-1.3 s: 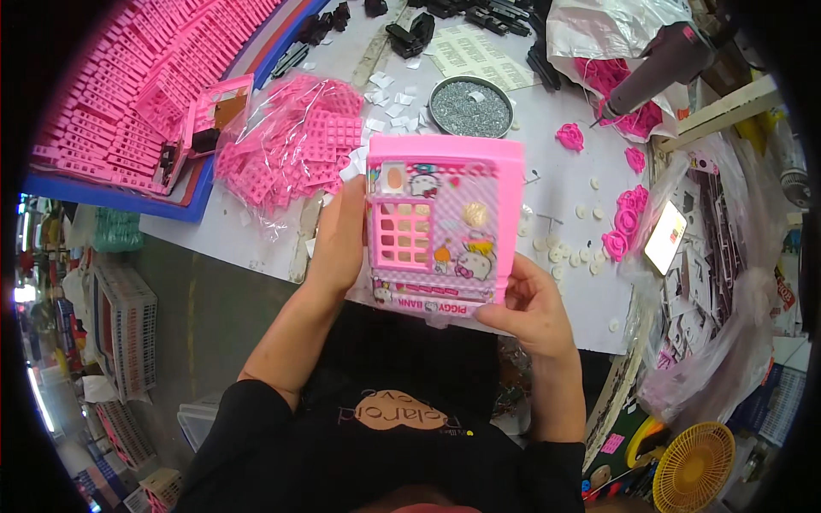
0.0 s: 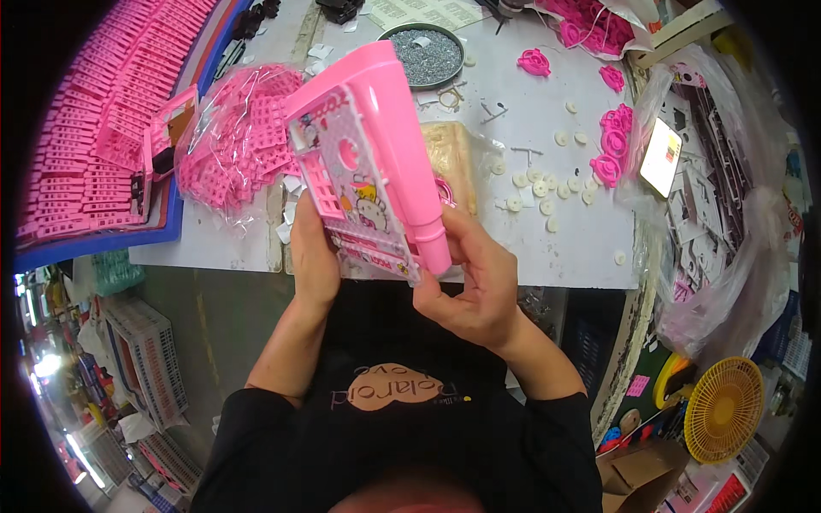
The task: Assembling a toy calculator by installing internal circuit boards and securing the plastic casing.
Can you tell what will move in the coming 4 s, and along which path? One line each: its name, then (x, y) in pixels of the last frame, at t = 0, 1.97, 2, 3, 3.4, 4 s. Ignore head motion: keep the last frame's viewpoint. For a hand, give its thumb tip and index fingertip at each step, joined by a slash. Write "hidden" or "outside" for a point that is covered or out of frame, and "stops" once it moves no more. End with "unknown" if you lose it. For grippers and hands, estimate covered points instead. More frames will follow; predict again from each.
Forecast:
pink plastic toy casing: (372, 164) (382, 166) (386, 165) (395, 112) (413, 218) (407, 197)
left hand: (303, 201)/(337, 174) (413, 266)/(323, 157) (413, 269)/(324, 157) (253, 119)/(322, 102) (383, 292)/(397, 230) (385, 281)/(400, 206)
right hand: (414, 274)/(424, 206) (421, 274)/(427, 218) (419, 277)/(426, 220) (450, 169)/(454, 138) (483, 219)/(452, 181) (449, 219)/(449, 160)

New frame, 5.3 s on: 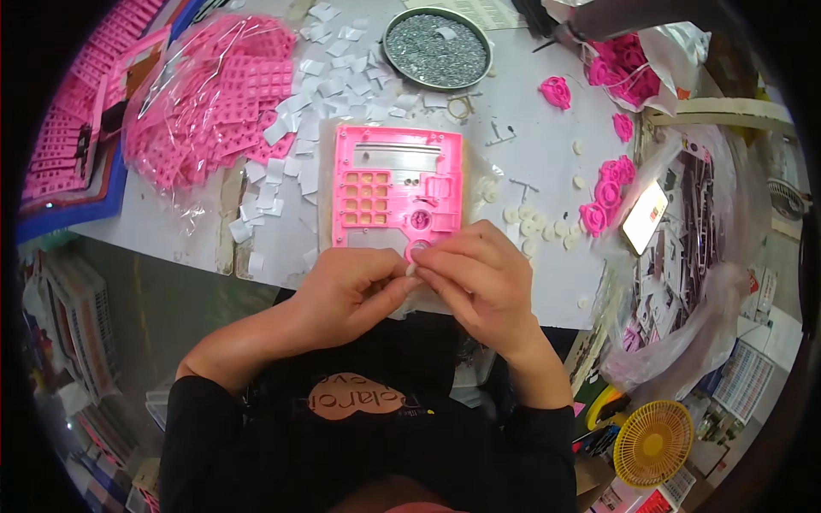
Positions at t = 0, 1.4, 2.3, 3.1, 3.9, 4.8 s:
grey electric screwdriver: (629, 15) (628, 102) (578, 252) (532, 267) (530, 252) (669, 42)
small white plastic disc: (413, 271) (420, 223) stops
left hand: (398, 295)/(401, 276) (453, 52)/(436, 57) (420, 252)/(421, 232) (404, 245)/(403, 244) (383, 253)/(399, 236) (345, 222)/(311, 226)
right hand: (429, 262)/(428, 247) (634, 80)/(599, 22) (561, 290)/(570, 211) (429, 240)/(447, 215) (443, 233)/(450, 182) (462, 209)/(487, 200)

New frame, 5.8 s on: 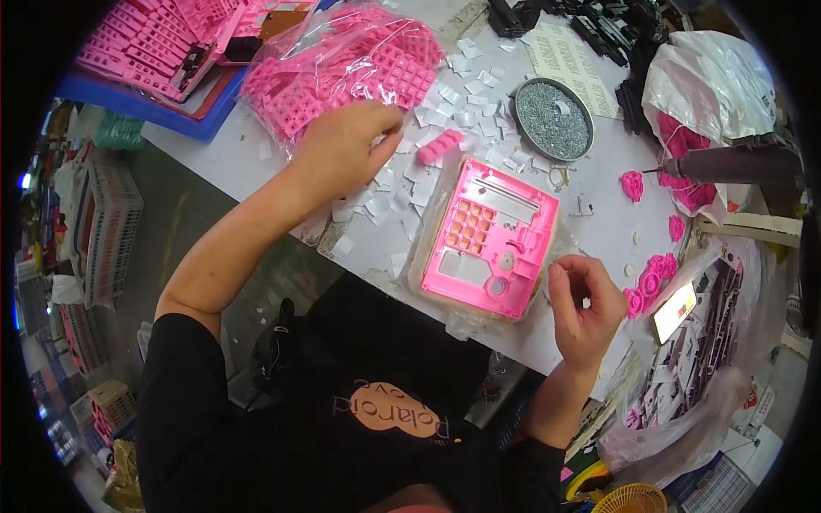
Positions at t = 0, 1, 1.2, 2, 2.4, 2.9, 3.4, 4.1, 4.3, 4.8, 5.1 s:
pink button keypad: (440, 146) (480, 268) (467, 230) hidden hidden (470, 226) stops
long black plastic part: hidden hidden hidden hidden outside (465, 145) (469, 115) (442, 116) stops
left hand: (402, 153)/(391, 129) (402, 256)/(416, 214) (388, 232)/(400, 198) outside (361, 1)/outside (424, 139)/(421, 129) (449, 120)/(438, 123) (435, 291)/(477, 244) (434, 268)/(477, 209) (368, 172)/(384, 149) (342, 231)/(354, 216)
right hand: (553, 265)/(559, 264) (482, 265)/(486, 243) (478, 222)/(482, 204) (426, 304)/(457, 224) (422, 308)/(454, 229) (476, 316)/(509, 253) (511, 318)/(523, 294) (524, 290)/(534, 271) (547, 286)/(557, 267) (563, 303)/(571, 286) (571, 315)/(576, 300)

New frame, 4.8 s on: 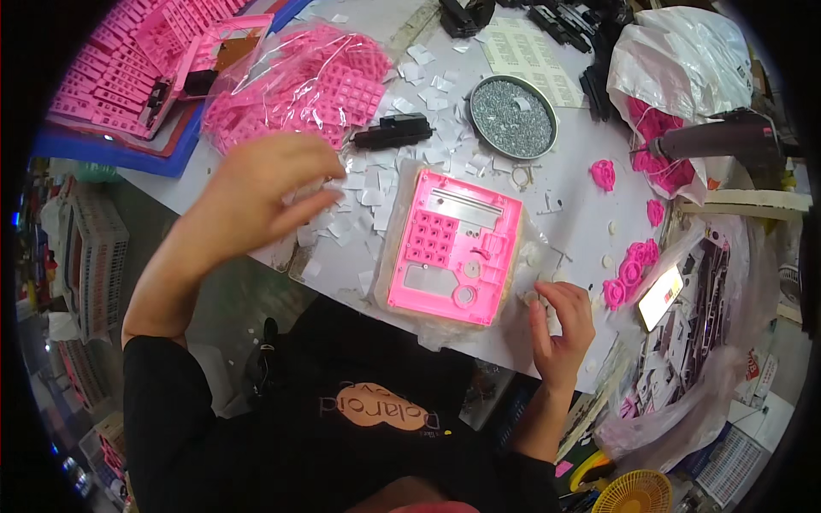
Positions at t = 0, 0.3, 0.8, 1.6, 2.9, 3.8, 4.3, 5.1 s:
stack of green circuit boards: hidden hidden hidden (415, 454) (395, 489) (545, 393) outside outside
left hand: (324, 196)/(337, 172) (304, 256)/(316, 239) (263, 4)/outside (443, 407)/(462, 411) (419, 461)/(431, 463) (498, 403)/(556, 317) outside (386, 13)/(355, 16)
right hand: (537, 304)/(544, 287) (547, 315)/(551, 300) (551, 318)/(555, 305) (407, 465)/(402, 466) (396, 499)/(406, 492) (553, 422)/(596, 373) outside (454, 25)/(462, 0)

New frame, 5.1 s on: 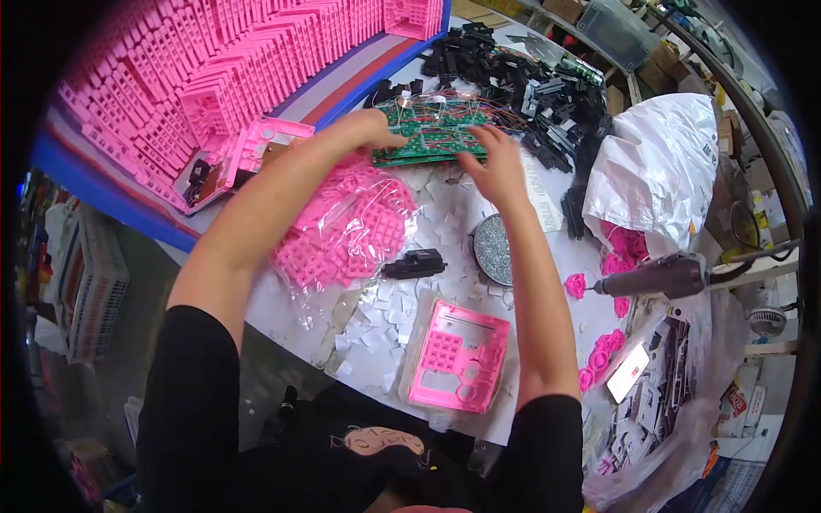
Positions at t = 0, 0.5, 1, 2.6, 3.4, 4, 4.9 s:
brown-backed circuit board with wires: hidden (396, 117) (396, 216) (420, 360) (422, 374) (450, 449) (447, 349)
left hand: (402, 140)/(375, 137) (416, 118)/(412, 107) (389, 233)/(408, 206) (413, 370)/(428, 354) (412, 378)/(423, 351) (430, 449)/(443, 444) (386, 410)/(397, 374)
right hand: (460, 162)/(466, 136) (421, 169)/(421, 141) (518, 243)/(513, 189) (507, 392)/(520, 369) (492, 378)/(479, 376) (453, 493)/(449, 428) (455, 342)/(450, 315)

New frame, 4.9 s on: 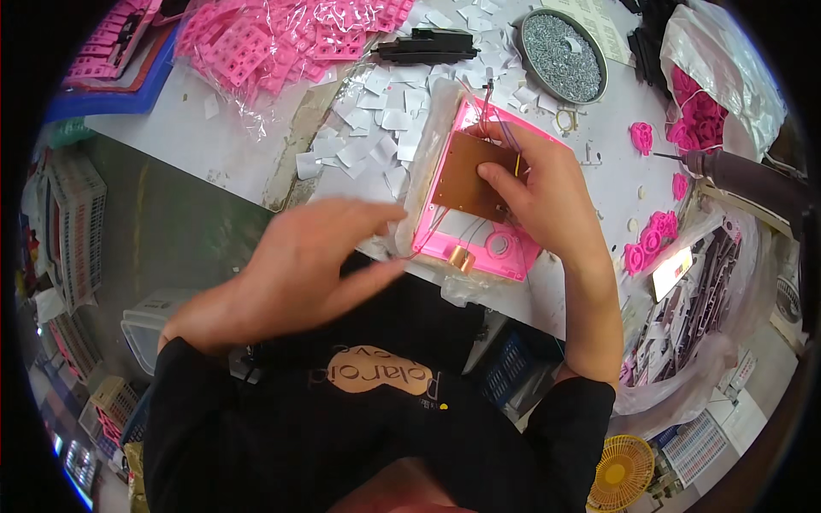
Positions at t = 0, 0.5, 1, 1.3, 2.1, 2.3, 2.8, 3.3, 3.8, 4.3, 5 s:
grey electric screwdriver: (744, 177) (744, 177) (744, 177) (744, 177) (709, 307) (707, 293) (667, 224) (741, 246) (713, 294) (693, 307) (651, 268)
left hand: (377, 274)/(396, 214) (429, 258)/(449, 200) (556, 66)/(557, 61) (561, 53)/(551, 51) (484, 216)/(503, 210) (503, 213)/(521, 180) (450, 236)/(467, 208) (554, 49)/(548, 47) (557, 143)/(555, 133) (485, 222)/(491, 212) (572, 62)/(557, 67)
right hand: (489, 169)/(484, 126) (464, 239)/(473, 185) (466, 244)/(471, 187) (765, 272)/(760, 239) (682, 344)/(693, 257) (690, 300)/(700, 239) (565, 163)/(583, 156) (738, 237)/(738, 166) (716, 299)/(727, 240) (667, 341)/(685, 261) (546, 248)/(585, 213)

